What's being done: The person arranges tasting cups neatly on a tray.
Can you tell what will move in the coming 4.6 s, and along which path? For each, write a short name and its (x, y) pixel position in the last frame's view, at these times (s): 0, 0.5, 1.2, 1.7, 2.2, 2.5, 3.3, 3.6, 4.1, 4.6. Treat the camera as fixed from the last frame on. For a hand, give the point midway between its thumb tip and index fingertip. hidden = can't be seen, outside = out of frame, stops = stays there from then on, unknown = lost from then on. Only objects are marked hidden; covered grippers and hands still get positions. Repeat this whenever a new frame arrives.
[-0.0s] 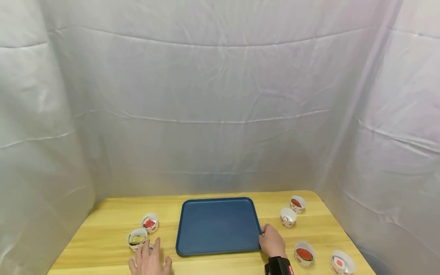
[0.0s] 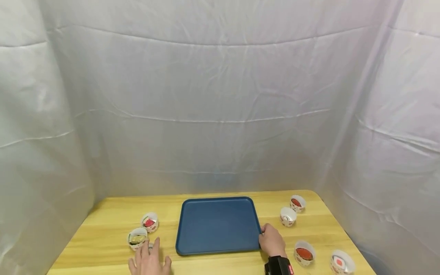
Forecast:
paper cup with orange-centered sushi roll: (147, 254) (147, 254) (147, 254) (148, 256) (148, 258) (151, 255) (166, 234) (172, 228) (179, 222) (181, 216)
left hand: (161, 251) (158, 251) (154, 249) (154, 258) (154, 258) (157, 254) (172, 234) (177, 228) (184, 221) (186, 216)

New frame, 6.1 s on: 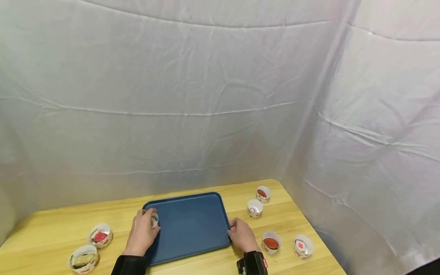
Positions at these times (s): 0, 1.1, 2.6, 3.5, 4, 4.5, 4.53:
paper cup with yellow-green sushi: (84, 260) (84, 260) (86, 256) (85, 264) (93, 266) (105, 258) (105, 258)
left hand: (154, 219) (115, 236) (91, 250) (89, 259) (96, 261) (108, 253) (109, 253)

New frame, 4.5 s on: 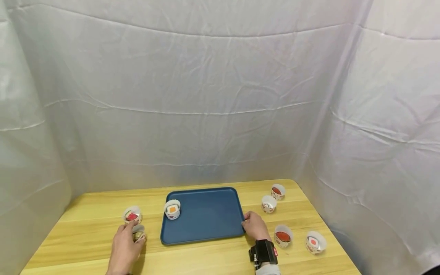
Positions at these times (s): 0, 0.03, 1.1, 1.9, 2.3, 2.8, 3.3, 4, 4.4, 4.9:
paper cup with yellow-green sushi: (135, 234) (136, 234) (156, 226) (169, 224) (173, 225) stops
left hand: (138, 230) (139, 230) (157, 224) (171, 222) (175, 224) (176, 224) (173, 225) (160, 226) (154, 226) (146, 222)

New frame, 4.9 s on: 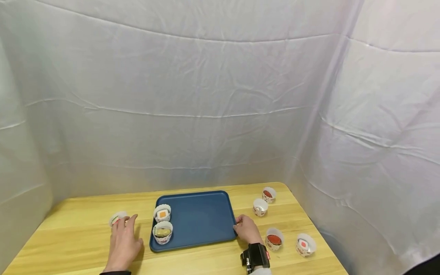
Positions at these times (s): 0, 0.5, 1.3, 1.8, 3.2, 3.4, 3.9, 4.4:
paper cup with bright red and white sushi: (119, 221) (119, 221) (119, 221) (119, 219) (133, 216) (138, 214) (155, 207) (168, 211)
left hand: (135, 228) (130, 221) (128, 218) (126, 218) (137, 213) (142, 212) (160, 205) (172, 206)

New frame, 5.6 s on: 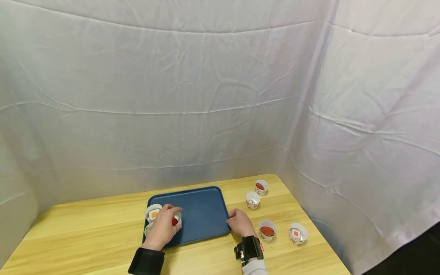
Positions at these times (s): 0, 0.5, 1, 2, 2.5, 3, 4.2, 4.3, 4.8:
paper cup with red-orange roe sushi: (267, 231) (267, 231) (267, 231) (267, 231) (267, 231) (267, 231) (264, 228) (263, 228) (257, 225)
left hand: (179, 218) (179, 220) (172, 221) (141, 237) (142, 238) stops
right hand: (225, 219) (225, 219) (225, 219) (226, 220) (234, 210) (251, 215) (258, 228) (256, 227) (251, 225)

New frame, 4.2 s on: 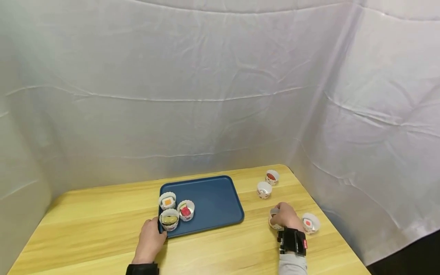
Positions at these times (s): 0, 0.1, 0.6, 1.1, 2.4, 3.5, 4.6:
paper cup with red-orange roe sushi: (277, 218) (277, 218) (270, 215) (265, 213) (242, 197) (202, 194) (189, 193)
right hand: (271, 218) (270, 217) (264, 215) (259, 213) (236, 196) (195, 193) (181, 192)

